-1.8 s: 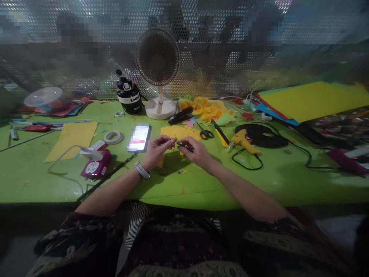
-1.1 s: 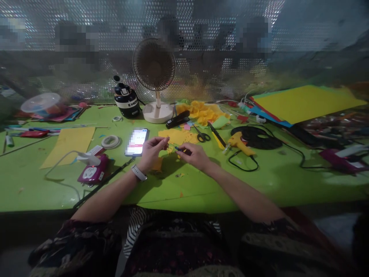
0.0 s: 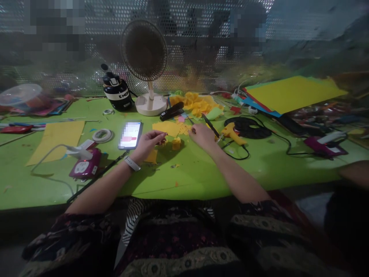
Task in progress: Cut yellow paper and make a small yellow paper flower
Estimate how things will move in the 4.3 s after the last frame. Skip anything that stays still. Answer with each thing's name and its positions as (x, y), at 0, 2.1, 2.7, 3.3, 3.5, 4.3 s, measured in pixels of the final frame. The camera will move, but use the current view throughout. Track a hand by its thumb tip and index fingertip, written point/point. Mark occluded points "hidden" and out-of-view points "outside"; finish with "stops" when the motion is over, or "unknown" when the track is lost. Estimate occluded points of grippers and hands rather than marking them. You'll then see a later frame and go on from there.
yellow hot glue gun: (232, 132) (230, 131) (235, 129) (242, 103) (222, 114) (191, 129)
thin blue rolling tool: (192, 125) (198, 138) (198, 138) (198, 138) (198, 138) hidden
small yellow paper flower: (176, 143) (179, 143) (179, 141) (177, 133) (172, 128) (166, 127)
left hand: (167, 135)/(166, 135) (174, 145)/(173, 142) (175, 145)/(175, 144) (176, 136)/(172, 133) (172, 133)/(167, 132) (169, 128)/(168, 129)
right hand: (188, 132)/(189, 133) (228, 138)/(230, 135) (229, 134)/(234, 135) (228, 110)/(236, 107) (208, 119)/(211, 120) (179, 138)/(179, 131)

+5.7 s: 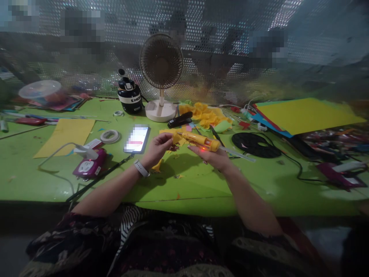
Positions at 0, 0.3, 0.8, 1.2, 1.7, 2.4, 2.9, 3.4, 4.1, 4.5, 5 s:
yellow hot glue gun: (201, 142) (201, 141) (200, 141) (199, 142) (203, 136) (196, 158) (197, 157) (216, 153) (242, 149) stops
small yellow paper flower: (176, 138) (176, 138) (176, 138) (178, 138) (170, 128) (171, 128) (171, 128) (172, 130) (183, 140) (185, 139) (188, 138)
left hand: (177, 139)/(175, 138) (178, 139)/(176, 138) (177, 139)/(175, 138) (177, 141)/(174, 138) (170, 132)/(168, 132) (169, 133)/(167, 132) (169, 133)/(168, 133) (171, 135)/(169, 134) (179, 146)/(179, 145) (177, 143)/(179, 140) (175, 158)/(174, 153)
right hand: (186, 148)/(185, 140) (187, 147)/(186, 139) (187, 147)/(186, 140) (188, 147)/(187, 142) (199, 143)/(205, 140) (199, 167)/(200, 159) (204, 165)/(203, 158) unknown

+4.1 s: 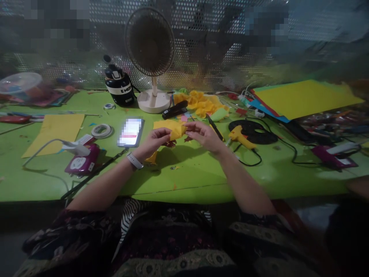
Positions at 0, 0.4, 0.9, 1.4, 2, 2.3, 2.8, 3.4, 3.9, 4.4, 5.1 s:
tiny yellow paper roll: hidden hidden hidden (170, 144) (173, 138) (175, 135) hidden hidden hidden hidden hidden
left hand: (174, 137)/(174, 136) (172, 133)/(174, 131) (172, 149)/(170, 145) (170, 146)/(170, 147) (171, 140)/(173, 141) (173, 136)/(175, 137) stops
right hand: (185, 135)/(182, 128) (186, 132)/(187, 133) (189, 131)/(188, 133) (189, 132)/(188, 134) (188, 131)/(187, 133) (185, 133)/(185, 136) (183, 136)/(182, 139) stops

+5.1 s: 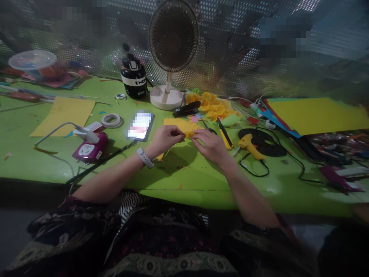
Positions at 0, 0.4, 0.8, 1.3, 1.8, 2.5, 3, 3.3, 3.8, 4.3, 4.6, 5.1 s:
left hand: (184, 137)/(183, 137) (185, 137)/(185, 136) (186, 135)/(185, 136) (186, 137)/(185, 136) (185, 137)/(185, 137) (186, 136)/(186, 137) (185, 136)/(186, 137) (185, 137)/(186, 137) (186, 137)/(185, 138) (186, 137)/(185, 139) (186, 136)/(184, 137) (180, 123)/(179, 122)

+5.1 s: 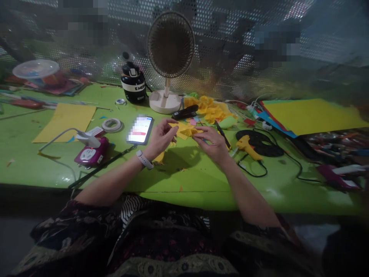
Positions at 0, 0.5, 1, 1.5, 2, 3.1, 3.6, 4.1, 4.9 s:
small yellow paper flower: (186, 131) (188, 131) (188, 131) (187, 135) (189, 133) (219, 112) (212, 104) (205, 105) hidden
left hand: (179, 127)/(178, 126) (185, 133)/(181, 132) (186, 132)/(180, 135) (185, 134)/(179, 138) (187, 134)/(180, 138) (185, 137)/(180, 144) (184, 141)/(180, 147) (183, 137)/(178, 145) (171, 120)/(169, 126)
right hand: (194, 137)/(191, 137) (195, 137)/(190, 137) (196, 135)/(193, 134) (191, 139)/(189, 141) (195, 136)/(194, 139) (226, 115)/(222, 117) (219, 104)/(217, 106) (208, 106)/(205, 109) (184, 131)/(185, 126)

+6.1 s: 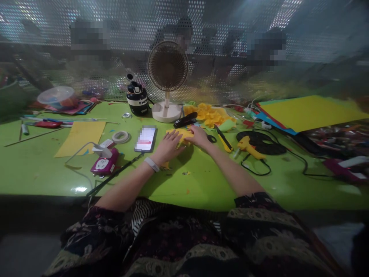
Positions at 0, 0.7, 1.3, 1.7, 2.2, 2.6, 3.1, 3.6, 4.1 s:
yellow paper strip: (183, 135) (181, 140) (184, 139) (189, 138) (188, 137) (187, 137) (186, 137) (187, 138) (191, 148)
left hand: (183, 147)/(182, 136) (182, 136)/(179, 136) (183, 137)/(181, 137) (184, 134)/(187, 136) (189, 142)/(188, 139) (188, 142)/(184, 131) (188, 143)/(183, 131) (187, 145)/(182, 133) (189, 156)/(186, 147)
right hand: (185, 139)/(187, 131) (186, 129)/(179, 124) (186, 144)/(183, 143) (188, 138)/(193, 141) (187, 139)/(193, 142) (192, 133)/(196, 136) (186, 138)/(196, 146) (181, 142)/(188, 147) (186, 160)/(190, 161)

